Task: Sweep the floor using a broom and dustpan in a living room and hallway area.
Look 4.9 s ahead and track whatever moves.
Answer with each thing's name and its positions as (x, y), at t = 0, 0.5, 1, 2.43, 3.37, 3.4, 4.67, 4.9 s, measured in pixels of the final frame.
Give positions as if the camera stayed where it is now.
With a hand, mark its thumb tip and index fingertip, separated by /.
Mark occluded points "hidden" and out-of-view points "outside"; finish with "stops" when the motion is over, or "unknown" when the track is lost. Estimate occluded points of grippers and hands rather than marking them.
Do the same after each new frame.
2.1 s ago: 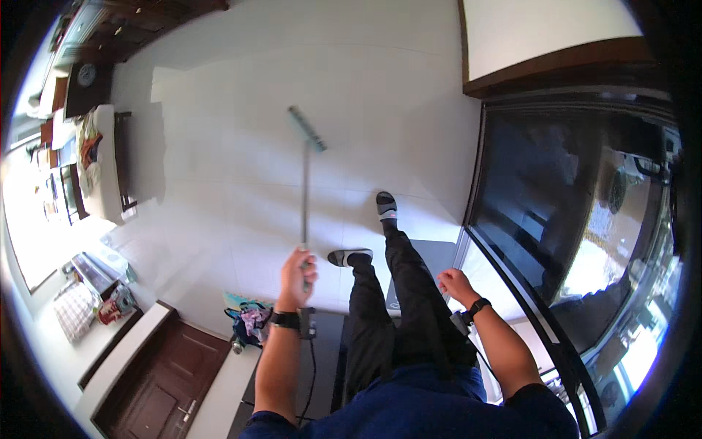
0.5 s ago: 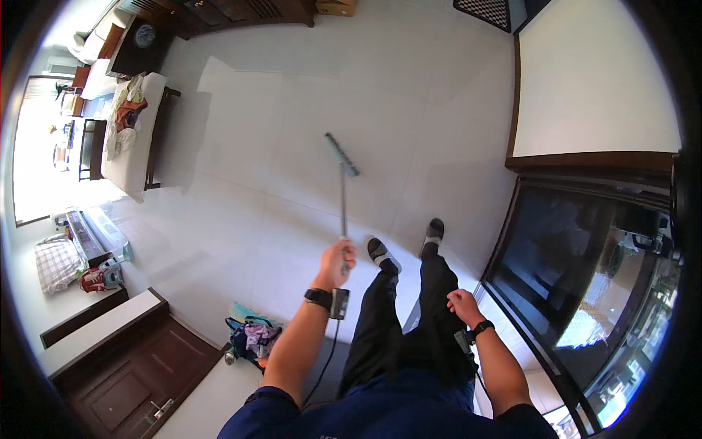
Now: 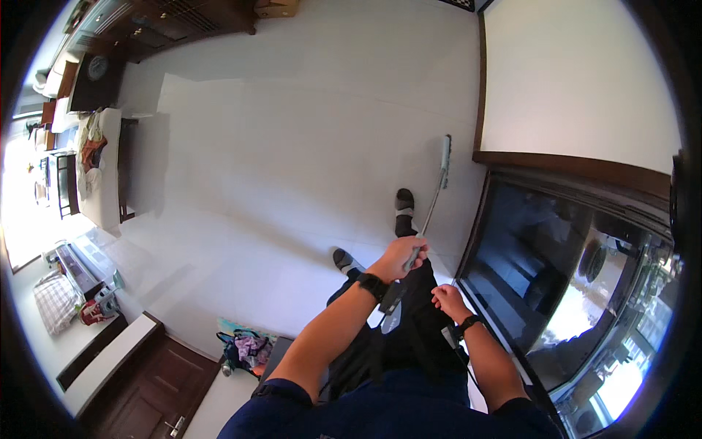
teal broom with metal handle: (434, 200) (409, 131) (247, 169) (202, 210) (212, 123) (207, 137) (168, 233) (151, 171)
left hand: (424, 239)/(422, 245) (388, 165)/(387, 172) (244, 197)/(246, 203) (230, 235)/(233, 238) (211, 163)/(212, 167) (205, 178)/(207, 181) (181, 239)/(183, 241) (166, 181)/(168, 180)
right hand: (434, 292)/(433, 296) (474, 263)/(473, 268) (473, 238)/(471, 243) (376, 183)/(381, 187) (400, 108)/(405, 114) (396, 107)/(401, 113) (281, 82)/(288, 84) (283, 66)/(291, 67)

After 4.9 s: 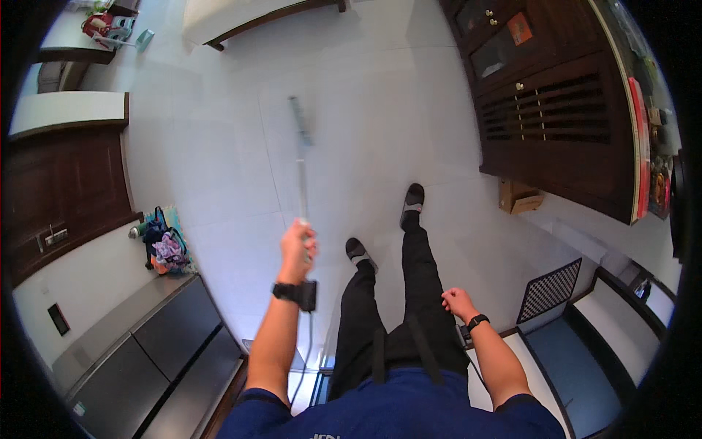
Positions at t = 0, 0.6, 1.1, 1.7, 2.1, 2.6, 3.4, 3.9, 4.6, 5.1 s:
teal broom with metal handle: (302, 176) (379, 129) (369, 112) (314, 66) (293, 46) outside (365, 4) (364, 1) (201, 61) (240, 65)
left hand: (304, 223)/(306, 226) (348, 166)/(347, 169) (355, 166)/(355, 168) (285, 103)/(287, 107) (288, 76)/(289, 79) outside (349, 34)/(346, 26) (351, 22)/(355, 31) (202, 78)/(205, 81) (230, 81)/(241, 95)
right hand: (444, 295)/(444, 299) (484, 267)/(482, 271) (478, 246)/(476, 250) (436, 173)/(435, 181) (434, 130)/(434, 137) (476, 87)/(475, 92) (469, 77)/(467, 82) (421, 79)/(421, 85) (352, 40)/(356, 46) (341, 7)/(347, 10)

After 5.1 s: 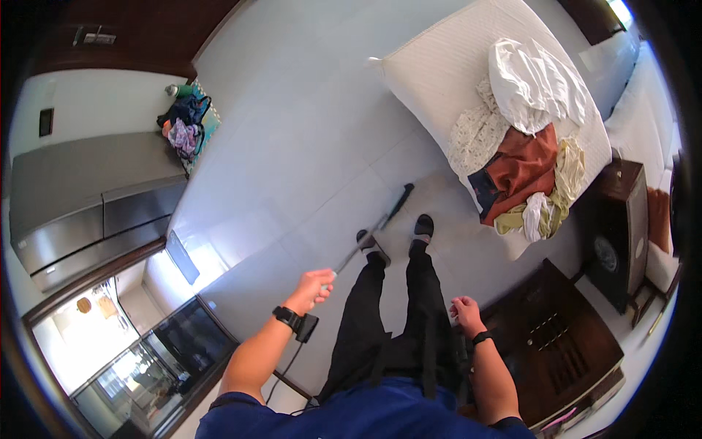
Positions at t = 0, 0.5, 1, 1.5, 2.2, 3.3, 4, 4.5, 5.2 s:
teal broom with metal handle: (364, 240) (321, 164) (286, 167) (247, 278) (280, 113) (310, 122) (212, 172) (238, 161) (220, 180)
left hand: (334, 276)/(332, 271) (322, 184)/(325, 178) (298, 211)/(297, 204) (261, 292)/(265, 292) (301, 131)/(303, 132) (337, 139)/(337, 143) (221, 215)/(223, 214) (261, 176)/(265, 177) (230, 222)/(233, 221)
right hand: (454, 300)/(451, 304) (441, 290)/(440, 295) (389, 279)/(391, 282) (374, 254)/(378, 258) (398, 176)/(401, 184) (407, 178)/(409, 185) (357, 168)/(360, 174) (317, 178)/(322, 184) (306, 163)/(313, 169)

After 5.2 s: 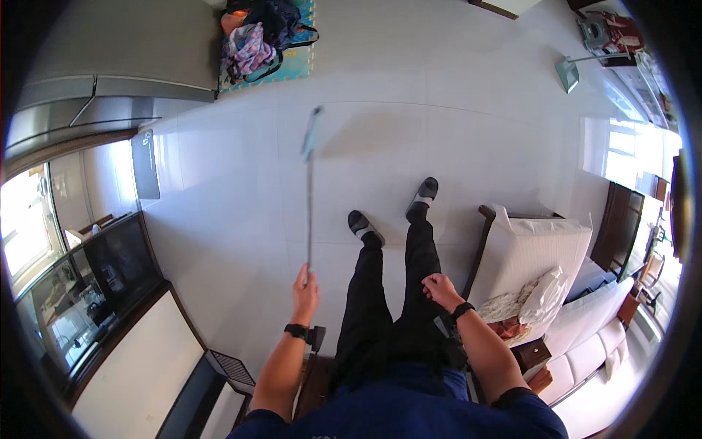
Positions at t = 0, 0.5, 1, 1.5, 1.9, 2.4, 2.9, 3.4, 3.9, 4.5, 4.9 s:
teal broom with metal handle: (309, 200) (437, 184) (456, 119) (320, 112) (361, 103) (224, 123) (400, 89) (359, 65) (477, 59) (437, 37) (430, 21)
left hand: (313, 274)/(306, 263) (450, 233)/(447, 232) (439, 182)/(427, 171) (328, 149)/(331, 156) (338, 167)/(335, 158) (239, 150)/(243, 154) (385, 139)/(380, 135) (380, 102)/(373, 103) (465, 92)/(458, 93) (443, 70)/(436, 67) (419, 52)/(410, 58)
right hand: (427, 280)/(425, 284) (472, 268)/(468, 273) (482, 259)/(479, 263) (464, 239)/(460, 244) (440, 209)/(437, 215) (445, 211)/(444, 217) (435, 191)/(433, 200) (479, 167)/(476, 174) (498, 166)/(495, 173) (503, 166)/(499, 173) (498, 147)/(494, 153)

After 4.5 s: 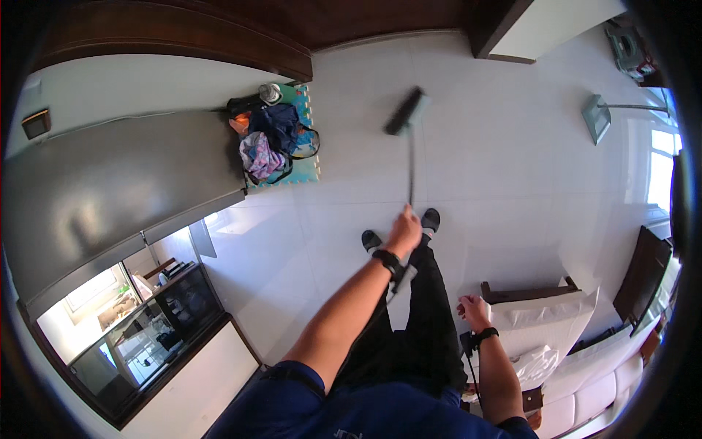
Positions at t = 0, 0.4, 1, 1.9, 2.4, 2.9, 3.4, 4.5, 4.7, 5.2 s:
teal broom with metal handle: (411, 165) (393, 166) (267, 196) (356, 118) (329, 101) (429, 94) (429, 50) (545, 162) (578, 172) (530, 221)
left hand: (411, 214)/(408, 205) (371, 229)/(369, 223) (265, 240)/(265, 238) (358, 165)/(360, 162) (328, 133)/(334, 143) (406, 139)/(403, 130) (409, 85)/(403, 78) (529, 170)/(523, 169) (563, 168)/(559, 169) (502, 211)/(494, 211)
right hand: (463, 297)/(460, 301) (461, 282)/(458, 285) (420, 251)/(418, 256) (432, 256)/(429, 261) (471, 262)/(466, 265) (461, 269)/(456, 272) (455, 264)/(450, 270) (455, 267)/(447, 268) (448, 266)/(441, 266) (435, 232)/(427, 230)

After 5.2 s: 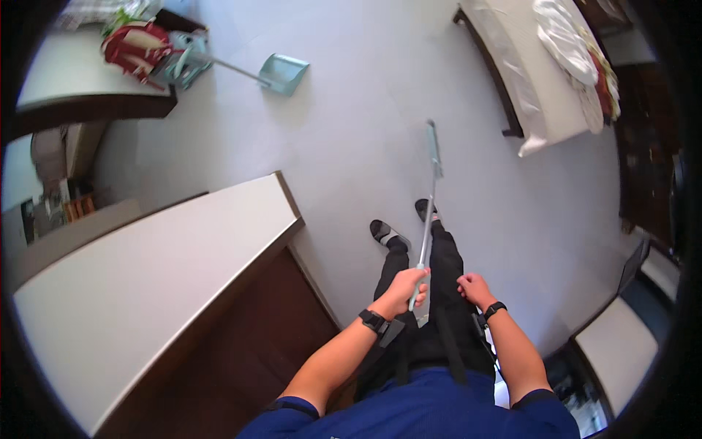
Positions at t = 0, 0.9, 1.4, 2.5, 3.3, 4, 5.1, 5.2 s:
teal broom with metal handle: (428, 215) (462, 158) (491, 145) (419, 78) (478, 98) (409, 12) (309, 44) (309, 65)
left hand: (426, 271)/(428, 274) (439, 216)/(429, 203) (460, 156)/(458, 163) (385, 94)/(382, 96) (454, 104)/(451, 107) (406, 46)/(407, 50) (307, 85)/(308, 83) (306, 124)/(308, 123)
right hand: (460, 280)/(459, 285) (469, 282)/(466, 286) (496, 272)/(492, 275) (481, 250)/(477, 254) (482, 217)/(479, 222) (501, 194)/(499, 200) (395, 75)/(398, 84) (355, 57)/(360, 66)

